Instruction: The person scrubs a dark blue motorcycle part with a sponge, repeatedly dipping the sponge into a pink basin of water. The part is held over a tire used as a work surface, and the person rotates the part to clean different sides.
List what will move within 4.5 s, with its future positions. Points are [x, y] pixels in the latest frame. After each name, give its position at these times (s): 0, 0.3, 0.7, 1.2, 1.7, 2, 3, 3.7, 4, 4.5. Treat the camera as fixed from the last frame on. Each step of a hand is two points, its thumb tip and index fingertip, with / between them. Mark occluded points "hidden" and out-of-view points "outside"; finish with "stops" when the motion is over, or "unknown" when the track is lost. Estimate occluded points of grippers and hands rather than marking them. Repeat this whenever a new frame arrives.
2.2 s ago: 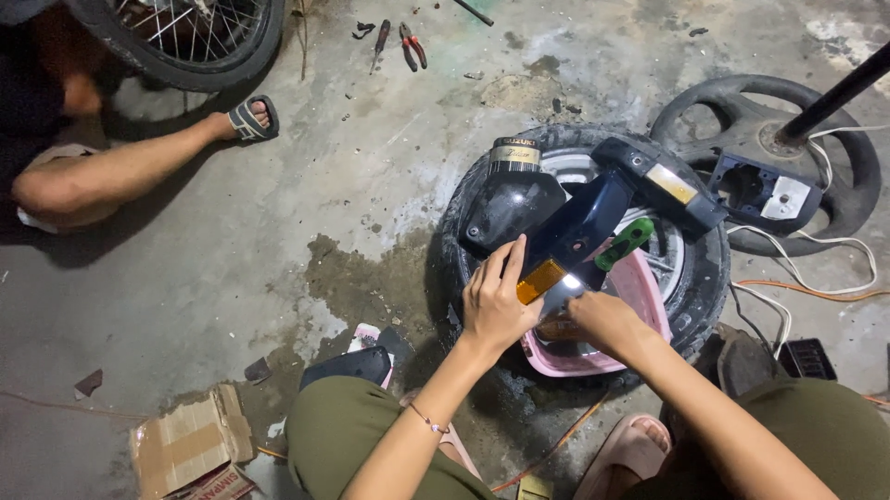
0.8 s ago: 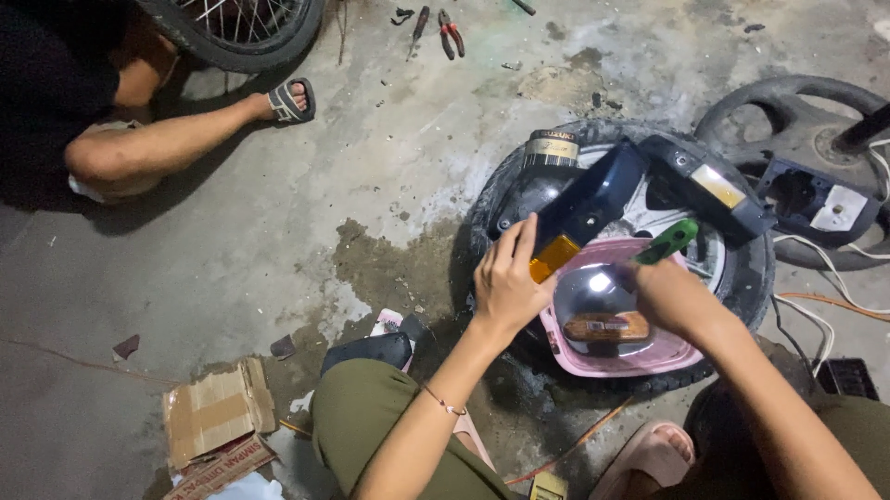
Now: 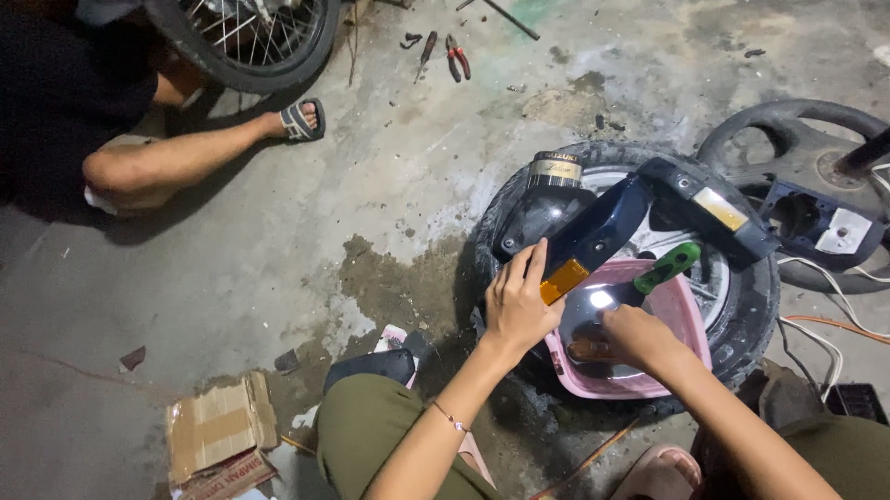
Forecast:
dark blue motorcycle cover with orange reflector: [590, 242] [588, 244] [588, 246] [592, 247] [585, 254] [586, 254] [586, 257] [564, 264] [571, 260] [571, 225]
small thin reddish-brown scrubbing pad: [595, 333] [579, 344] [578, 343] [580, 344] [574, 348] [574, 354] [627, 297] [566, 252] [613, 206] [574, 250]
left hand: [561, 293]/[544, 243] [560, 295]/[545, 244] [560, 296]/[544, 244] [559, 297]/[547, 245] [554, 304]/[543, 253] [552, 303]/[544, 251] [552, 306]/[541, 253] [554, 311]/[532, 255] [568, 315]/[534, 257] [554, 288]/[529, 235]
right hand: [612, 342]/[609, 329] [592, 357]/[588, 342] [590, 355]/[580, 343] [606, 352]/[597, 343] [606, 364]/[593, 348] [599, 365]/[592, 355] [644, 315]/[630, 306] [599, 280]/[560, 247] [634, 240]/[609, 202] [597, 268]/[572, 239]

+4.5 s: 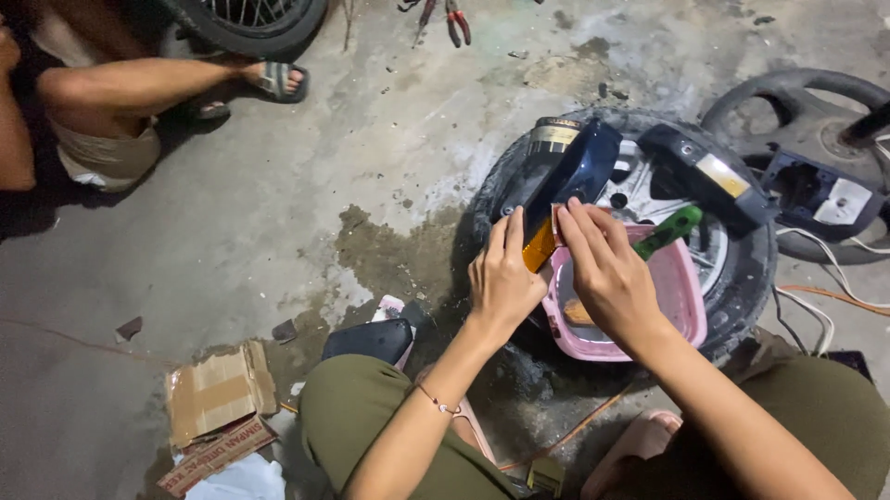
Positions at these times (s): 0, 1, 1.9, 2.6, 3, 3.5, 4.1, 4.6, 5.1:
dark blue motorcycle cover with orange reflector: [562, 197] [578, 234] [562, 197] [536, 224] [536, 221] [553, 232] [510, 207] [539, 217] [556, 225]
small thin reddish-brown scrubbing pad: [563, 222] [640, 183] [608, 255] [611, 247] [542, 276] [557, 255] [523, 277] [540, 260] [562, 234]
left hand: [543, 262]/[519, 208] [545, 276]/[542, 222] [539, 250]/[518, 202] [553, 239]/[531, 222] [513, 199]/[537, 227] [533, 218]/[545, 250] [476, 201]/[490, 223] [512, 203]/[530, 226] [534, 215]/[548, 245]
right hand: [586, 240]/[561, 211] [650, 208]/[639, 185] [618, 279]/[610, 262] [606, 264]/[604, 264] [558, 301]/[535, 274] [577, 274]/[551, 247] [528, 306]/[503, 284] [542, 294]/[525, 264] [572, 264]/[546, 238]

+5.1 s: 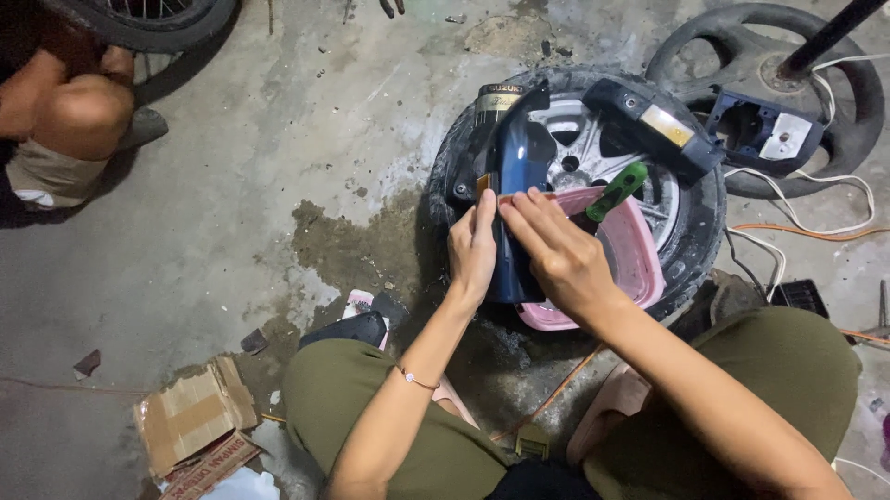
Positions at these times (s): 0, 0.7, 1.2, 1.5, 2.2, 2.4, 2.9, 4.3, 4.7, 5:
dark blue motorcycle cover with orange reflector: [513, 194] [556, 244] [499, 210] [501, 181] [528, 182] [539, 198] [541, 216] [492, 186] [505, 192] [511, 198]
small thin reddish-brown scrubbing pad: [520, 204] [587, 150] [568, 227] [562, 233] [546, 186] [557, 169] [585, 141] [555, 190] [510, 208] [523, 186]
left hand: [489, 187]/[509, 216] [567, 251]/[547, 241] [509, 208]/[496, 220] [511, 231]/[460, 183] [520, 239]/[486, 188] [523, 254]/[502, 196] [524, 259]/[503, 213] [453, 167]/[492, 184] [479, 179]/[479, 173] [490, 185]/[486, 173]
right hand: [534, 233]/[504, 210] [610, 163]/[578, 153] [577, 248]/[562, 233] [568, 245]/[557, 235] [555, 212]/[533, 191] [558, 196]/[537, 176] [607, 153]/[579, 139] [571, 216]/[540, 181] [531, 228]/[500, 210] [544, 208]/[512, 186]

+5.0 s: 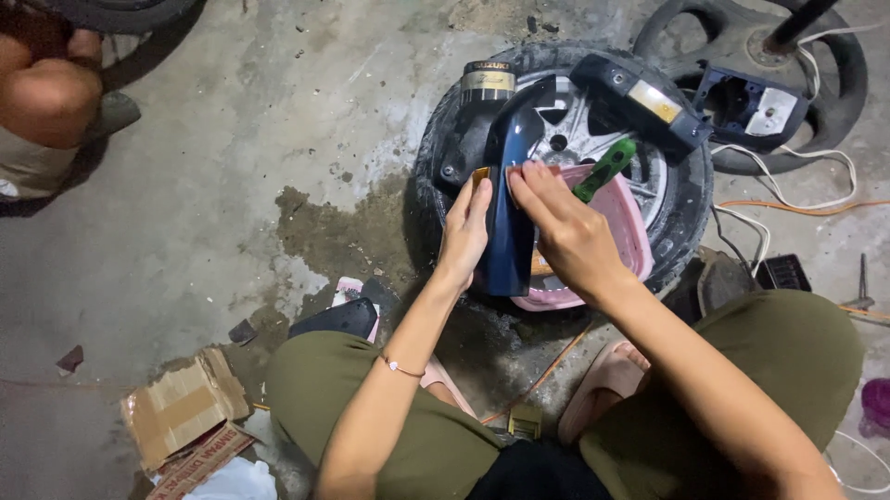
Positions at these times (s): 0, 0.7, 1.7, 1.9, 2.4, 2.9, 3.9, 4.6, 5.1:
dark blue motorcycle cover with orange reflector: [512, 192] [521, 203] [504, 185] [516, 201] [524, 228] [527, 217] [470, 163] [515, 191] [493, 157]
small thin reddish-brown scrubbing pad: [526, 179] [543, 151] [512, 237] [522, 207] [534, 176] [561, 128] [493, 243] [536, 187] [501, 240]
left hand: [490, 179]/[485, 165] [508, 175]/[502, 167] [474, 169]/[489, 178] [490, 179]/[505, 190] [517, 196]/[509, 189] [523, 218]/[509, 186] [442, 166]/[443, 166] [481, 178]/[486, 173] [456, 163]/[459, 158]
right hand: [548, 202]/[514, 179] [553, 176]/[530, 151] [531, 263]/[495, 238] [541, 230]/[510, 208] [550, 204]/[521, 178] [580, 152]/[552, 126] [500, 269]/[473, 254] [560, 217]/[524, 195] [514, 269]/[483, 252]

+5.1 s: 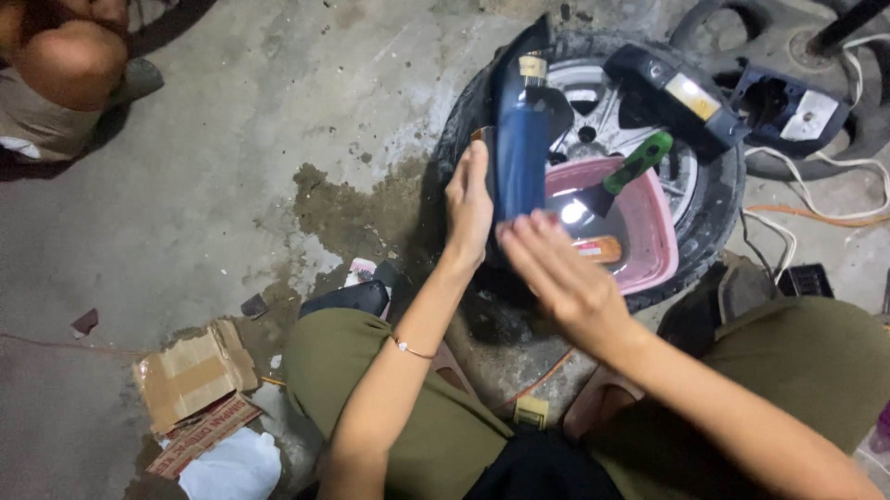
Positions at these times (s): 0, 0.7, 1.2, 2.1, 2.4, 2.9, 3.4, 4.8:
dark blue motorcycle cover with orange reflector: [519, 142] [483, 127] [468, 116] [505, 121] [505, 123] [503, 129] [481, 144] [461, 133]
small thin reddish-brown scrubbing pad: [523, 226] [498, 227] [563, 213] [569, 208] [573, 158] [536, 196] [525, 225] [575, 202]
left hand: [482, 145]/[483, 142] [462, 130]/[461, 121] [449, 116]/[481, 121] [471, 129]/[512, 137] [473, 124]/[521, 140] [467, 117]/[518, 161] [454, 131]/[502, 155] [426, 113]/[473, 124]
right hand: [534, 257]/[504, 237] [520, 257]/[480, 237] [571, 215]/[562, 195] [568, 215]/[563, 203] [580, 180]/[575, 162] [558, 229]/[525, 202] [545, 242]/[517, 224] [583, 200]/[575, 177]

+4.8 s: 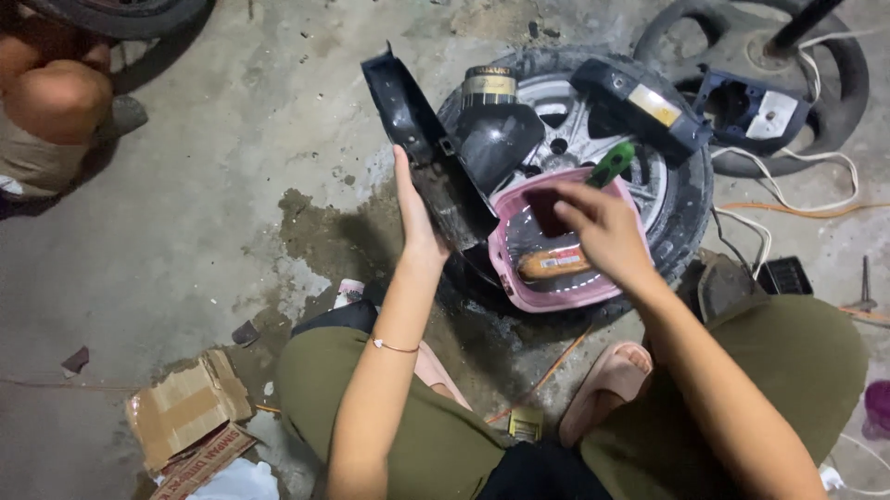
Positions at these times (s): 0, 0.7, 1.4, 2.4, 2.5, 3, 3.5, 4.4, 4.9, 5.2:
dark blue motorcycle cover with orange reflector: [431, 153] [445, 146] [475, 147] [460, 153] [454, 149] [434, 127] [445, 128] [509, 180] [495, 156] [523, 190]
small thin reddish-brown scrubbing pad: [547, 211] [558, 173] [508, 193] [513, 221] [513, 228] [547, 255] [563, 179] [515, 159] [496, 237] [521, 191]
left hand: [394, 137]/[444, 143] [439, 137]/[423, 152] [478, 158]/[450, 152] [451, 150]/[438, 149] [446, 146]/[433, 142] [403, 126]/[447, 132] [406, 132]/[461, 124] [501, 167]/[494, 149] [465, 153]/[461, 147] [504, 179]/[501, 162]
right hand: [553, 209]/[545, 188] [564, 199]/[545, 175] [533, 213]/[502, 193] [515, 243]/[491, 227] [517, 246]/[492, 233] [554, 263]/[541, 258] [578, 202]/[555, 177] [528, 179]/[502, 164] [499, 262]/[480, 246] [539, 206]/[508, 194]

